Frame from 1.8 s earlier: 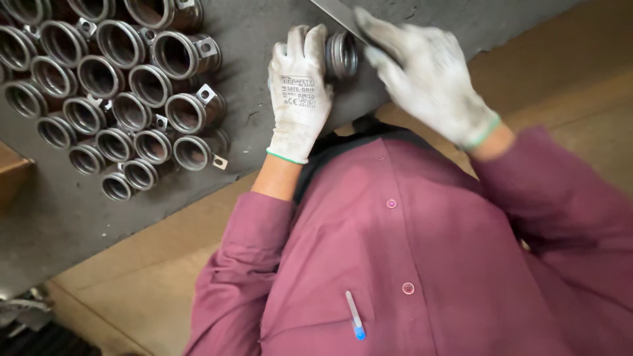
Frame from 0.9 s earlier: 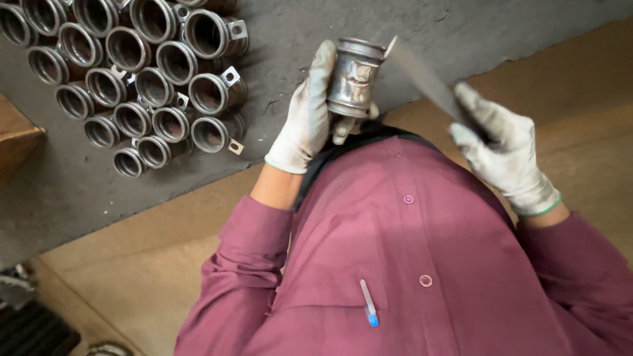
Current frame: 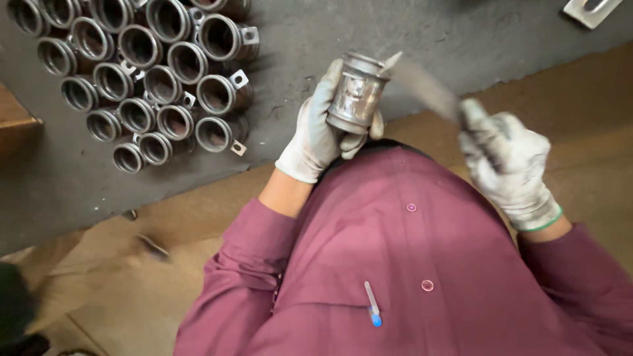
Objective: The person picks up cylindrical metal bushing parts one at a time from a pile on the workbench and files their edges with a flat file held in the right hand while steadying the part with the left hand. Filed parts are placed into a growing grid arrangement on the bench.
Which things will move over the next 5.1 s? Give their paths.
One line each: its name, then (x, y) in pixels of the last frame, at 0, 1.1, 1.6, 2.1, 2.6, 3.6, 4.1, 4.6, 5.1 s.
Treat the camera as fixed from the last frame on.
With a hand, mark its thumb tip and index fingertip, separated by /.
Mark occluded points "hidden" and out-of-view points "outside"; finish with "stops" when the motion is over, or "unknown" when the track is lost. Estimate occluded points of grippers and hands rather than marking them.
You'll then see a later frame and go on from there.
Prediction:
flat metal file: (433, 94) (475, 62) (442, 22) (442, 20) (473, 42) (433, 87) (410, 62) (417, 46) (436, 66)
steel bushing with tab: (357, 94) (360, 103) (343, 64) hidden hidden hidden hidden hidden hidden
steel bushing with tab: hidden outside outside outside outside (389, 55) (389, 58) (385, 55) (388, 63)
left hand: (331, 63)/(385, 76) (374, 135)/(367, 56) (336, 80)/(331, 71) unknown
right hand: (468, 132)/(465, 103) (492, 106)/(501, 82) (464, 68)/(478, 35) (462, 65)/(473, 33) (488, 69)/(487, 54) (456, 137)/(460, 103) (434, 102)/(432, 63) (421, 72)/(424, 42) (452, 99)/(461, 66)

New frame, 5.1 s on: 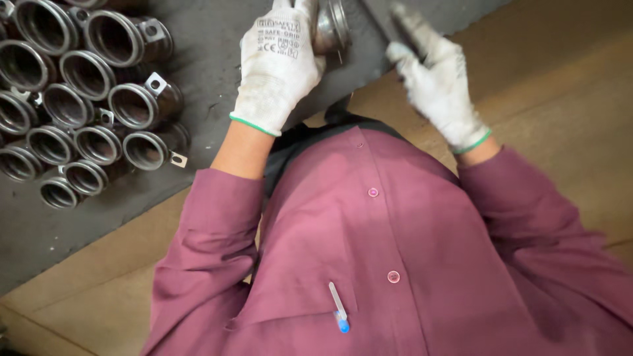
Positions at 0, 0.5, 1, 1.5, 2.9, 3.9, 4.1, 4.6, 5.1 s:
flat metal file: (376, 22) (412, 26) (361, 79) (286, 57) (326, 80) (294, 55) (298, 66) (301, 70) (393, 76)
steel bushing with tab: (324, 28) (324, 55) (322, 43) (363, 63) (319, 65) (308, 56) (292, 52) (317, 62) (273, 57)
left hand: (312, 57)/(305, 8) (319, 31)/(329, 44) (283, 22)/(320, 28) (330, 48)/(350, 60) (279, 41)/(329, 52) (275, 39)/(311, 45) (261, 41)/(279, 13) (279, 47)/(298, 17) (228, 40)/(292, 56)
right hand: (399, 57)/(403, 17) (428, 72)/(435, 38) (401, 113)/(388, 83) (382, 117)/(360, 82) (409, 100)/(376, 65) (351, 91)/(328, 60) (379, 99)/(360, 70) (376, 117)/(356, 78) (435, 113)/(418, 86)

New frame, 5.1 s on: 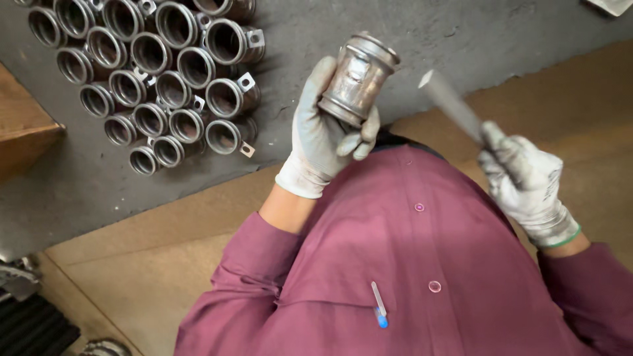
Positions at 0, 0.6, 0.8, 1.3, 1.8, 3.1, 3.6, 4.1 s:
flat metal file: (457, 111) (573, 32) (534, 40) (500, 6) (489, 5) (378, 65) (444, 103) (459, 88)
steel bushing with tab: (358, 79) (355, 97) (355, 73) (344, 93) (352, 95) (369, 104) (345, 101) (328, 108)
left hand: (323, 60)/(375, 81) (328, 75)/(384, 60) (318, 73)/(372, 77) (305, 87)/(391, 76) (334, 105)/(378, 67) (338, 59)/(412, 60) (318, 56)/(403, 29) (305, 60)/(385, 31)
right hand: (494, 152)/(482, 123) (577, 96)/(585, 64) (551, 86)/(555, 53) (519, 55)/(531, 25) (505, 54)/(522, 20) (474, 106)/(452, 76) (493, 130)/(499, 107) (518, 124)/(498, 90)

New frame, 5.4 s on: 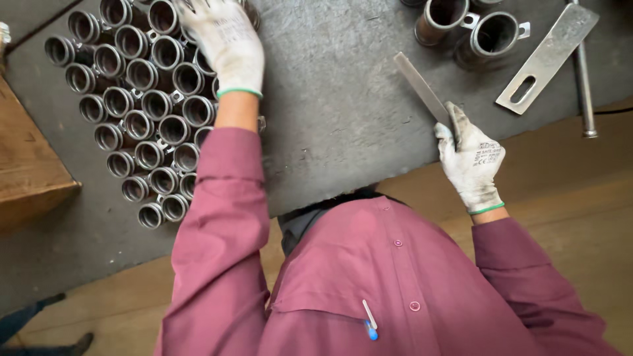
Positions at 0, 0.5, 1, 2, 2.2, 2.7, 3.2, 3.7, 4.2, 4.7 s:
flat metal file: (425, 93) (425, 92) (424, 88) (354, 123) (372, 137) (364, 126) (376, 138) (371, 134) (367, 131) (364, 129)
steel bushing with tab: hidden outside (379, 54) (332, 134) (338, 136) stops
right hand: (438, 127)/(449, 104) (437, 125)/(449, 105) (438, 120)/(452, 103) (378, 145)/(368, 121) (392, 160)/(382, 138) (387, 146)/(382, 133) (407, 170)/(405, 150) (382, 148)/(377, 130) (376, 143)/(375, 135) (383, 154)/(377, 137)

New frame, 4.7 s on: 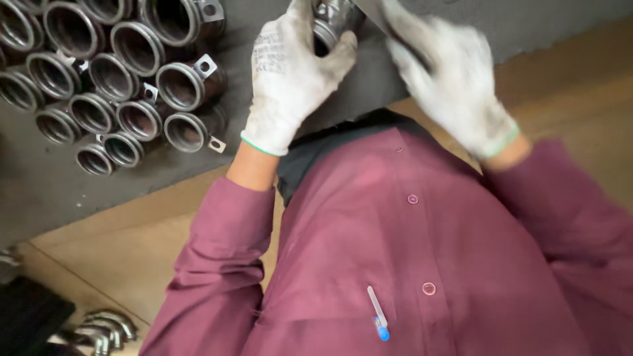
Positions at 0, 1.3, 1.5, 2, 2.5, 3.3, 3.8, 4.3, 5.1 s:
flat metal file: (376, 14) (373, 18) (368, 13) (374, 18) outside outside outside outside outside
steel bushing with tab: (333, 22) (335, 28) (329, 26) (329, 30) (331, 51) outside hidden hidden hidden
left hand: (350, 34)/(320, 21) (350, 36)/(317, 18) (349, 38)/(326, 11) (347, 43)/(320, 6) (338, 81)/(302, 29) (324, 12)/outside outside outside (356, 23)/outside
right hand: (402, 59)/(396, 29) (390, 48)/(394, 24) (398, 61)/(403, 33) (413, 75)/(409, 37) (511, 18)/outside outside outside (509, 3)/outside (501, 39)/(509, 4)

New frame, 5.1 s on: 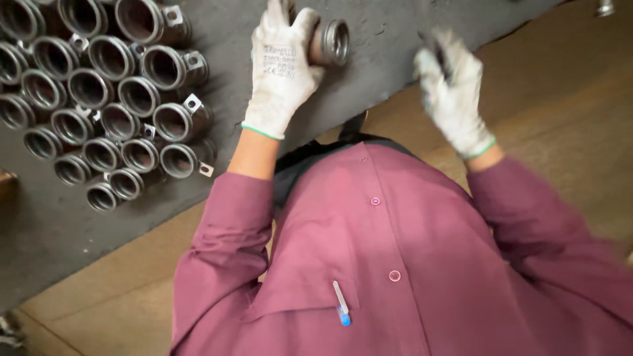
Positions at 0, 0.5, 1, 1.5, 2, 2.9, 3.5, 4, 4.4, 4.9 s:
flat metal file: (427, 25) (323, 20) (326, 18) (335, 24) (338, 52) (389, 26) (370, 96) (417, 69) (303, 64) (358, 105)
rust-tinted steel bushing with tab: (321, 43) (322, 39) (323, 45) (316, 50) (320, 50) (322, 32) (324, 61) (326, 71) (353, 82) (328, 83)
left hand: (319, 63)/(314, 20) (316, 62)/(305, 37) (316, 66)/(311, 16) (310, 73)/(306, 21) (313, 72)/(303, 24) (321, 51)/(311, 6) (287, 35)/(334, 62) (283, 46)/(339, 68) (323, 65)/(357, 53) (278, 64)/(350, 76)
right hand: (426, 57)/(427, 33) (367, 67)/(355, 32) (370, 68)/(359, 31) (377, 73)/(369, 34) (382, 95)/(365, 56) (402, 58)/(403, 21) (418, 132)/(404, 99) (449, 105)/(451, 76) (389, 125)/(376, 85) (412, 143)/(402, 113)

